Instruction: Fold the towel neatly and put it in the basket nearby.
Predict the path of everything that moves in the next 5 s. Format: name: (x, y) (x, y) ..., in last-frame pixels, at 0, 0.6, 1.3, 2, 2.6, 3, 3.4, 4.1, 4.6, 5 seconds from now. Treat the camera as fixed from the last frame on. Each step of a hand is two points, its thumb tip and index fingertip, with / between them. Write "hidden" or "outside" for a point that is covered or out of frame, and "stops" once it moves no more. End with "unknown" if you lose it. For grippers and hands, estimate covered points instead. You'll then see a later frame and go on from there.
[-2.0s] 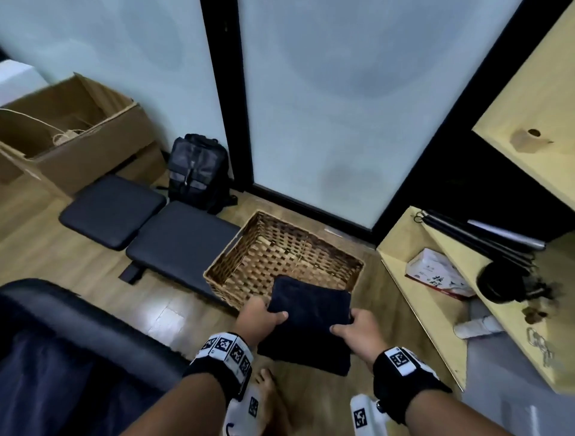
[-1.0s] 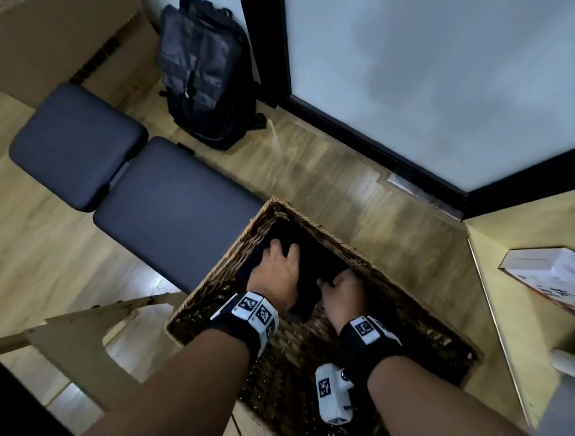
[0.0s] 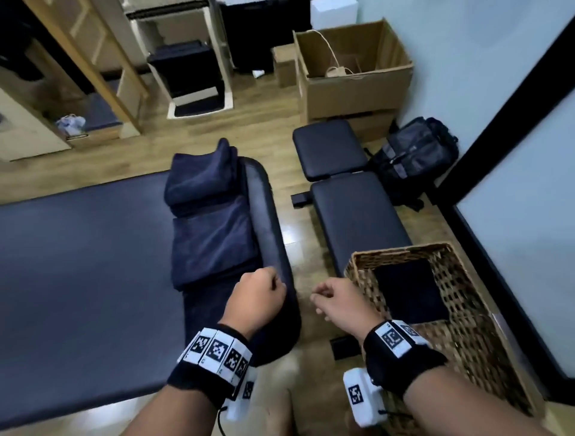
folded navy towel: (216, 310) (234, 326) (447, 350) (454, 355) (459, 332) (459, 332) hidden hidden hidden hidden
folded navy towel: (214, 241) (214, 241) (214, 241) (214, 241) (214, 241) (214, 241) (214, 241) (233, 237) (402, 292) (422, 297)
left hand: (280, 285)/(275, 291) (224, 323)/(201, 322) (429, 318)/(420, 310) (431, 343)/(449, 338) (433, 321)/(426, 319) (341, 273)/(333, 281) (200, 245)/(197, 245) (208, 233)/(197, 235) (392, 263)/(394, 252) (418, 265)/(422, 261)
right hand: (308, 297)/(309, 301) (266, 323)/(277, 305) (448, 369)/(447, 374) (446, 365)/(465, 371) (445, 348)/(445, 354) (377, 282)/(379, 298) (261, 238)/(261, 243) (247, 232)/(251, 226) (417, 310)/(429, 312) (428, 313)/(433, 315)

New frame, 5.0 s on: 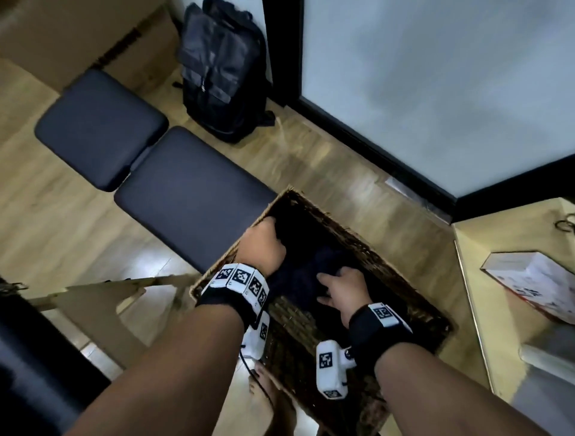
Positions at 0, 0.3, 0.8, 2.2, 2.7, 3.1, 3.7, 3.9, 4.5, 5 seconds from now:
folded navy towel: (305, 261) (308, 257) (305, 250) (289, 247) stops
folded navy towel: hidden hidden hidden outside (252, 352) (363, 305) (360, 303) (346, 293) stops
folded navy towel: hidden hidden hidden outside outside outside outside outside outside (31, 412)
left hand: (273, 242)/(277, 229) (291, 250)/(294, 241) (298, 247)/(294, 236) outside (208, 344)/(198, 303) (338, 292)/(336, 261) (344, 299)/(349, 274) (332, 295)/(331, 285) outside outside
right hand: (320, 278)/(324, 279) (322, 263)/(332, 265) (303, 276)/(310, 254) outside (279, 361)/(290, 346) (388, 327)/(396, 326) (356, 315)/(370, 291) (355, 313)/(361, 304) (81, 430)/outside outside

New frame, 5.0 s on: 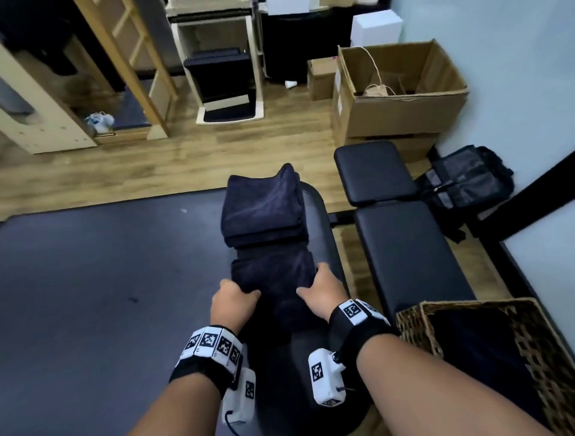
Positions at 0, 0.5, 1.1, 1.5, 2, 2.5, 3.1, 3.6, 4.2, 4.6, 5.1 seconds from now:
folded navy towel: (276, 286) (379, 319) (503, 358) (490, 353) (489, 336) stops
folded navy towel: (263, 205) (263, 205) (263, 205) (263, 205) (263, 205) (263, 205) (270, 207) (379, 275) outside outside outside
left hand: (258, 292)/(237, 293) (365, 293)/(354, 295) (511, 325)/(513, 320) (483, 349)/(504, 334) (482, 328)/(478, 325) (351, 248)/(346, 250) (255, 209)/(231, 202) (374, 255)/(367, 246) (548, 414)/(568, 398) (506, 418)/(540, 415) (506, 375)/(503, 375)
right hand: (299, 288)/(311, 275) (413, 340)/(412, 327) (508, 385)/(513, 388) (502, 373)/(507, 382) (489, 360)/(495, 380) (363, 264)/(363, 267) (280, 200)/(286, 201) (406, 272)/(404, 275) outside outside (532, 419)/(528, 422)

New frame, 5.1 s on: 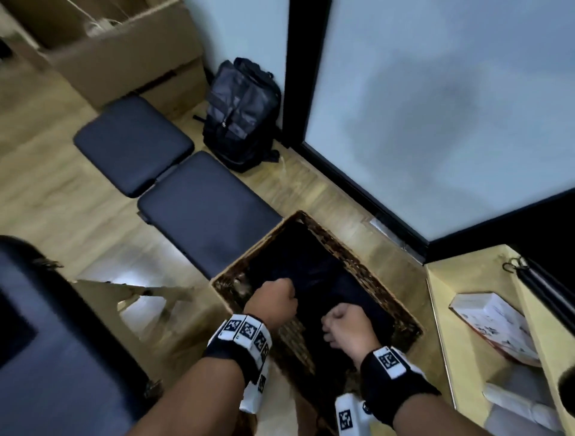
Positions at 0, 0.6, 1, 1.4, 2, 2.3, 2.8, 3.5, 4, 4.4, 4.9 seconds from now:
folded navy towel: outside outside outside outside (133, 307) (280, 273) (312, 264) (292, 259) stops
folded navy towel: hidden hidden hidden outside outside outside outside outside outside outside (132, 324)
left hand: (296, 299)/(297, 298) outside outside outside (75, 315)/(97, 317) (256, 264)/(262, 266) (290, 248)/(298, 229) (247, 273)/(247, 269) outside outside (86, 335)/(73, 324)
right hand: (327, 319)/(325, 324) outside outside outside (129, 301)/(107, 285) (300, 270)/(290, 246) (317, 282)/(320, 281) (274, 291)/(277, 285) outside outside (145, 331)/(151, 312)

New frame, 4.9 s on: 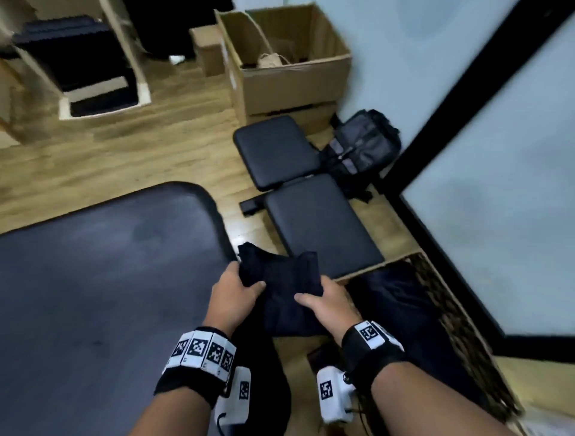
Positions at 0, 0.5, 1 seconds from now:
folded navy towel: (281, 289) (452, 365) (443, 369)
left hand: (265, 282)/(256, 271) (437, 340)/(430, 313) (425, 363)/(440, 352)
right hand: (299, 298)/(303, 286) (461, 382)/(472, 383) (455, 380)/(460, 372)

